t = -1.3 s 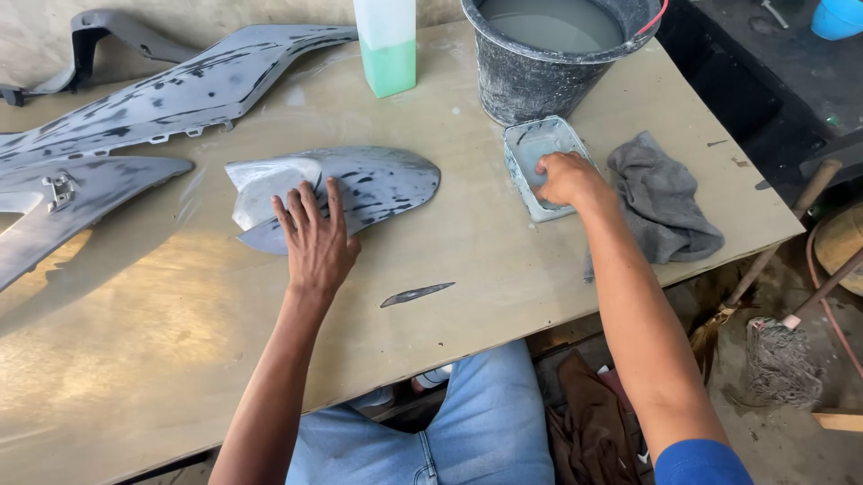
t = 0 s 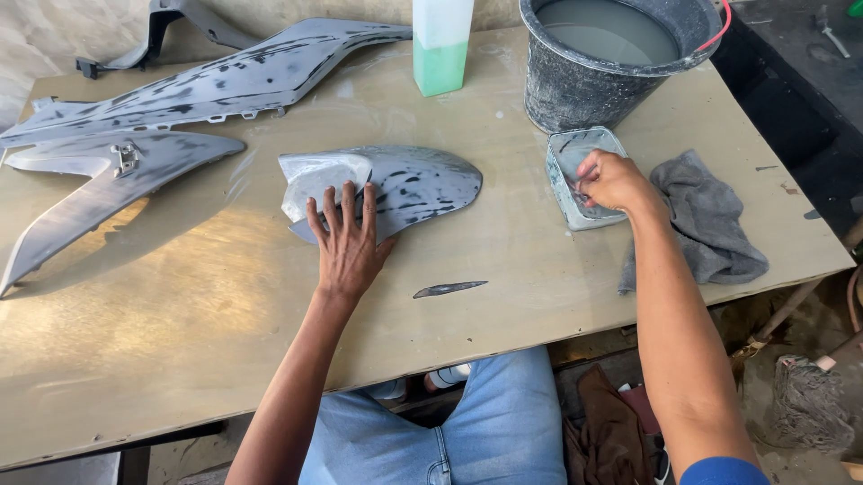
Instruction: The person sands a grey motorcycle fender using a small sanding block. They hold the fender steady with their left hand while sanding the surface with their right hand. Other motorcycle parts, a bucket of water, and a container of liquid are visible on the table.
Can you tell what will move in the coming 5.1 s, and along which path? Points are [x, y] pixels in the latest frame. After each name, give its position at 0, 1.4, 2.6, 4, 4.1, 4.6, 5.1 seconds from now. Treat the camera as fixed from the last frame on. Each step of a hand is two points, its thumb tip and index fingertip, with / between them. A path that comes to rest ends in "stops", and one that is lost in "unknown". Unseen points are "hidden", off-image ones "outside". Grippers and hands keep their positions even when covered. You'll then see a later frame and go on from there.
grey motorcycle fender: [382, 190] [387, 185] [396, 179] [386, 158] [386, 160] [377, 164] [376, 162]
small sanding block: [581, 190] hidden hidden [397, 242] [395, 248] [400, 244] [401, 241]
left hand: [389, 241]/[368, 185] [369, 253]/[350, 205] [390, 267]/[372, 213] [377, 231]/[346, 184] [374, 223]/[344, 188] [387, 218]/[331, 181] [381, 218]/[358, 179]
right hand: [589, 189]/[581, 178] [395, 203]/[384, 200] [399, 239]/[381, 239] [411, 248]/[391, 244] [409, 250]/[391, 249] [419, 254]/[394, 247] [411, 252]/[396, 247]

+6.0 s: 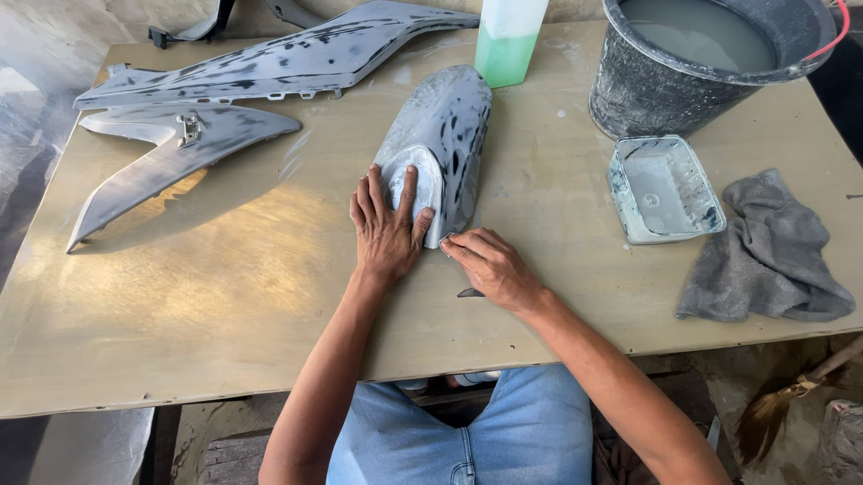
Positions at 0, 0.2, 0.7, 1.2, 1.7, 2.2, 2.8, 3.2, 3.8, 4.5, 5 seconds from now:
grey motorcycle fender: [436, 150] [437, 149] [437, 150] [436, 151] [437, 150] [435, 144] [435, 137] stops
small sanding block: [445, 241] [450, 238] [441, 244] [455, 237] [445, 241] [449, 233] [445, 226] stops
right hand: [456, 251]/[441, 245] [460, 247]/[447, 241] [453, 253]/[440, 248] [464, 247]/[453, 241] [455, 251]/[443, 247] [460, 243]/[446, 237] [456, 234]/[441, 227] stops

